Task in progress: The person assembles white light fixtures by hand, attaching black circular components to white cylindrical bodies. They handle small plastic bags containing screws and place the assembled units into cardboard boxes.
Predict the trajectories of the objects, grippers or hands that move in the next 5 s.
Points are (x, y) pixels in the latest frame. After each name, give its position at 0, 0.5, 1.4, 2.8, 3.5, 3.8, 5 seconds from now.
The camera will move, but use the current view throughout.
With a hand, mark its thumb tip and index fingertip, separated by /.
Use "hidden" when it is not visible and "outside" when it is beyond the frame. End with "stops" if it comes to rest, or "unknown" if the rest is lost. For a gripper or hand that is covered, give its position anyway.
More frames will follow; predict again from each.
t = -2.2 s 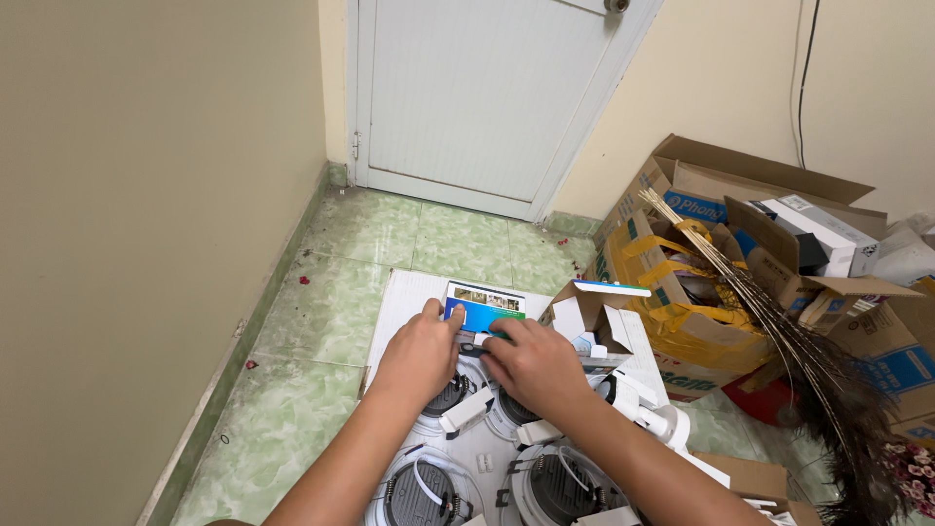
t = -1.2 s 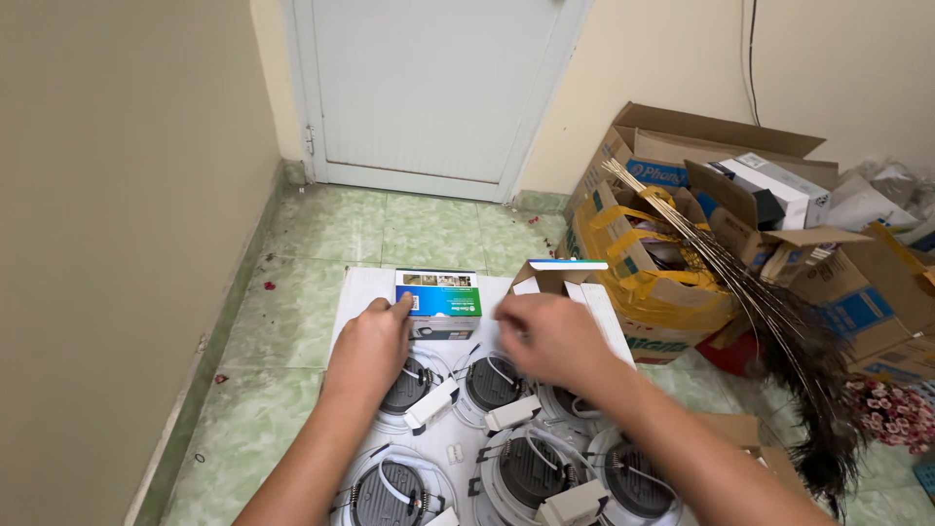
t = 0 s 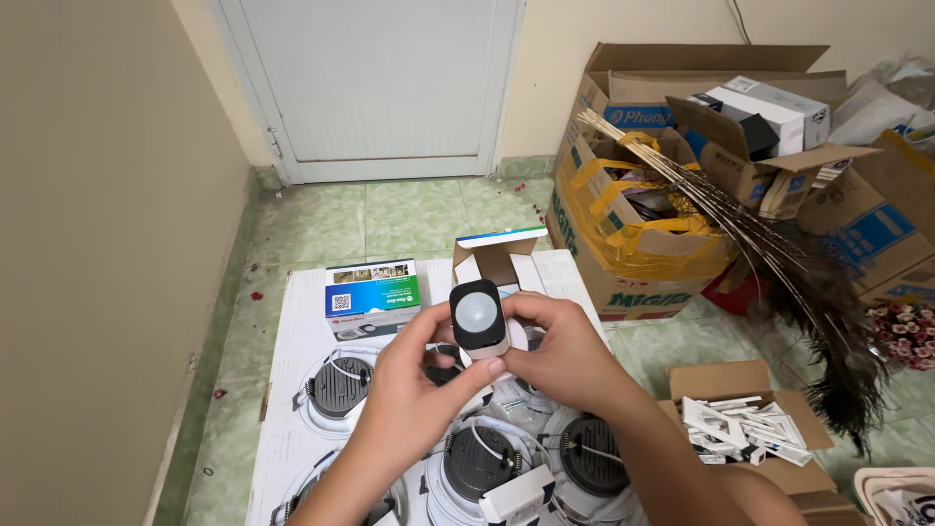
white motion sensor with black face: (481, 324) (471, 319) (470, 313) (482, 345) (486, 336) (491, 338) (507, 331)
left hand: (498, 365)/(477, 314) (476, 351)/(458, 291) (445, 340)/(465, 302) (487, 366)/(465, 306) (483, 369)/(467, 297) (467, 371)/(476, 300) (489, 381)/(463, 286)
right hand: (506, 355)/(478, 325) (483, 372)/(483, 294) (484, 355)/(489, 300) (485, 359)/(480, 305) (475, 384)/(491, 291) (478, 375)/(495, 298) (521, 381)/(531, 292)

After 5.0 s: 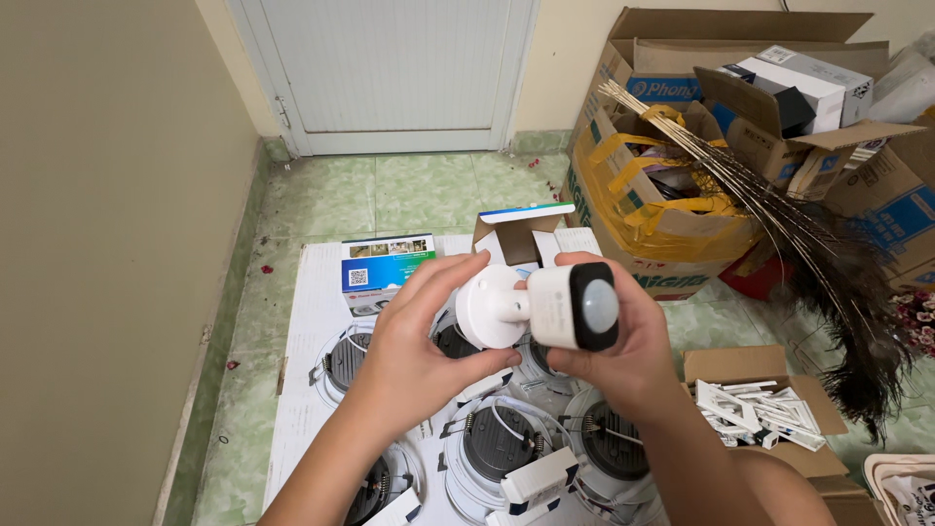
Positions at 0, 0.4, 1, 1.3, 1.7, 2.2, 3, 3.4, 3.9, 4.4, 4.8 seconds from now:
white motion sensor with black face: (538, 307) (537, 318) (495, 346) (489, 341) (509, 323) (538, 291) (517, 295) (523, 302) stops
left hand: (514, 358)/(490, 258) (522, 364)/(499, 270) (547, 373)/(545, 284) (542, 379)/(524, 280) (514, 372)/(475, 284) (509, 355)/(452, 248) (489, 335)/(463, 255) (502, 357)/(472, 253) (494, 347)/(446, 241) (479, 329)/(464, 271) (494, 348)/(468, 258)
right hand: (549, 359)/(560, 267) (529, 373)/(546, 280) (492, 395)/(531, 267) (503, 396)/(545, 257) (500, 367)/(531, 269) (583, 307)/(577, 243) (550, 335)/(549, 262) (578, 298)/(543, 277) (569, 334)/(562, 258) (554, 360)/(559, 263) (558, 314)/(544, 268)

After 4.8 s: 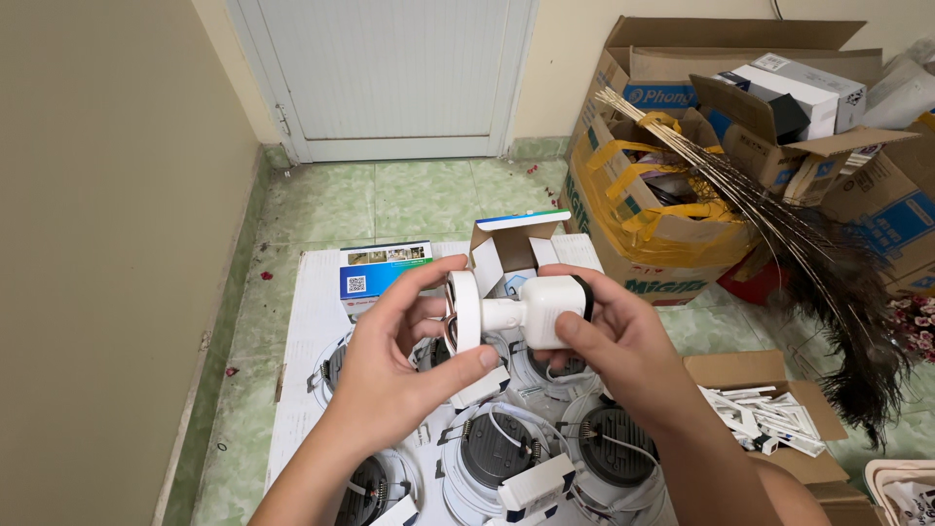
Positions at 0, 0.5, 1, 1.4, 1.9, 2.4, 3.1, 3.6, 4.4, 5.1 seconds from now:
left hand: (492, 353)/(466, 264) (489, 352)/(451, 249) (484, 341)/(458, 265) (487, 346)/(461, 260) (480, 339)/(455, 256) (474, 333)/(453, 267) (480, 341)/(449, 255) (469, 333)/(459, 290) (483, 359)/(454, 252) (491, 369)/(471, 273)
right hand: (555, 319)/(541, 274) (557, 335)/(553, 278) (561, 345)/(551, 261) (558, 325)/(544, 275) (552, 358)/(554, 270) (554, 348)/(557, 255) (547, 347)/(556, 278) (538, 361)/(542, 285) (549, 359)/(547, 275) (548, 355)/(551, 268)

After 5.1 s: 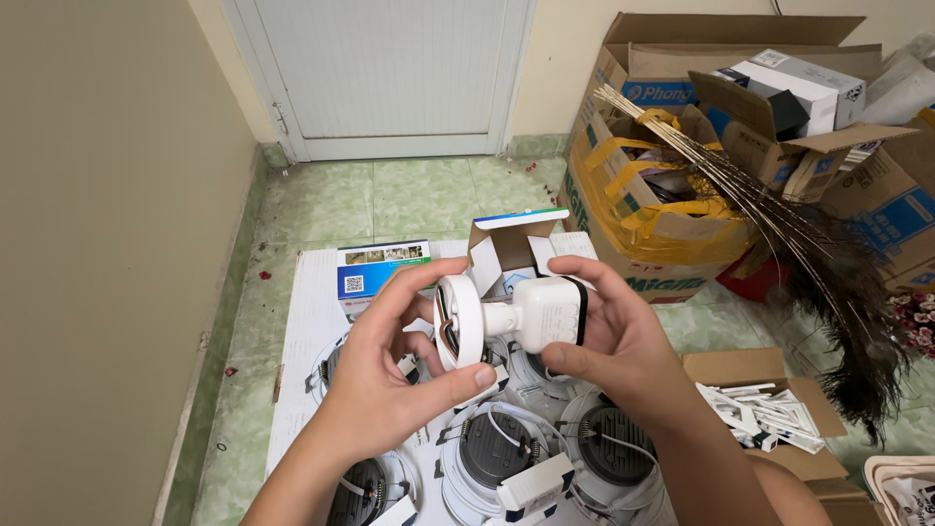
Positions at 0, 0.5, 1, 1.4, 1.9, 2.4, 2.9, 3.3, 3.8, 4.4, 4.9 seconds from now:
white motion sensor with black face: (511, 317) (525, 329) (537, 340) (538, 353) (535, 356) (533, 355) (536, 382) (530, 351) (526, 371) (529, 357) (529, 359)
left hand: (489, 369)/(468, 272) (526, 387)/(521, 356) (536, 365)/(526, 377) (532, 377)/(520, 391) (534, 380)/(522, 395) (534, 374)/(525, 388) (526, 402)/(508, 414) (526, 373)/(528, 382) (521, 394)/(504, 413) (526, 377)/(533, 385) (527, 383)/(528, 378)
right hand: (546, 355)/(550, 267) (563, 335)/(552, 267) (559, 325)/(544, 272) (554, 336)/(545, 294) (574, 342)/(546, 291) (569, 339)/(541, 291) (578, 373)/(538, 326) (568, 331)/(535, 282) (566, 360)/(538, 308) (570, 364)/(543, 302) (553, 351)/(536, 290)

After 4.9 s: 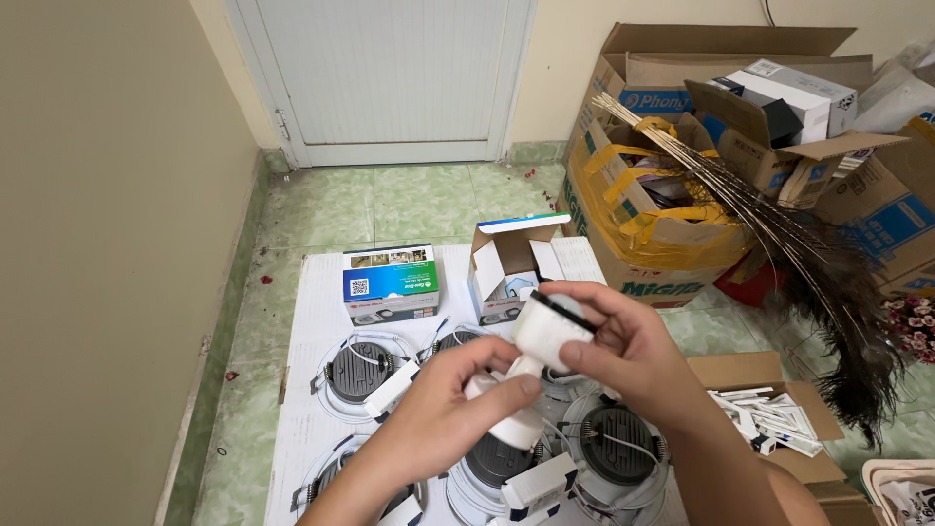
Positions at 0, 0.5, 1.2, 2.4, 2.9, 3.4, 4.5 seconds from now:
white motion sensor with black face: (535, 359) (519, 338) (500, 334) (519, 244) (535, 211) (560, 196) (543, 246)
left hand: (533, 382)/(534, 378) (502, 387)/(469, 291) (516, 377)/(445, 273) (539, 306)/(511, 182) (501, 225)/(542, 150) (549, 197)/(591, 190) (543, 238)/(536, 215)
right hand: (558, 352)/(541, 293) (548, 357)/(544, 307) (536, 369)/(536, 313) (534, 282)/(510, 226) (523, 218)/(518, 164) (570, 194)/(556, 190) (533, 269)/(535, 247)

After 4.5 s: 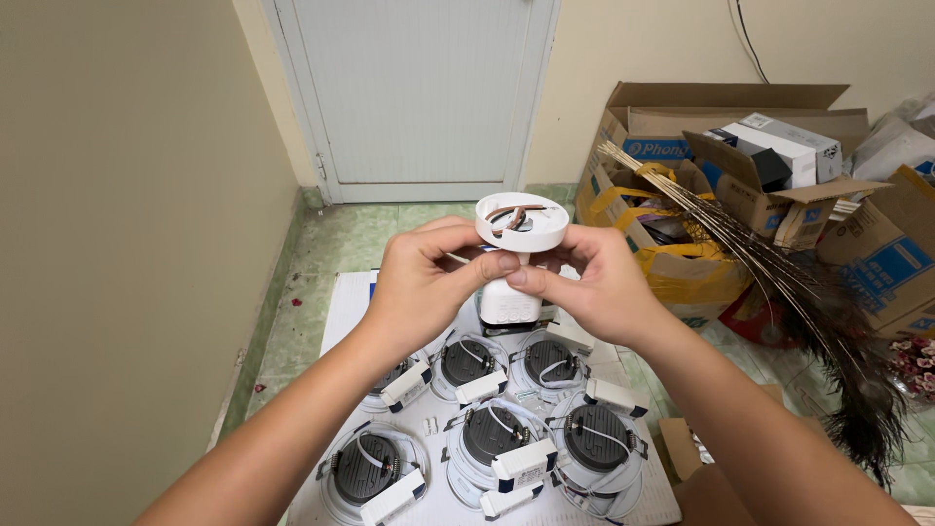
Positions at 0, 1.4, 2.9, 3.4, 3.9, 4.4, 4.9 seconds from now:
white motion sensor with black face: (517, 260) (590, 296) (523, 276) (505, 266) (533, 264) (539, 246) (539, 248)
small open product box: (514, 321) (514, 321) (514, 321) (514, 321) (515, 302) (515, 289) (517, 283)
left hand: (514, 254)/(511, 238) (578, 298)/(586, 287) (539, 337)/(506, 249) (510, 306)/(492, 279) (554, 290)/(521, 271) (512, 311)/(493, 279) (487, 308)/(482, 274)
right hand: (511, 278)/(514, 263) (539, 327)/(552, 282) (532, 314)/(524, 282) (533, 294)/(529, 299) (545, 284)/(541, 267) (537, 255)/(518, 246) (536, 262)/(530, 249)

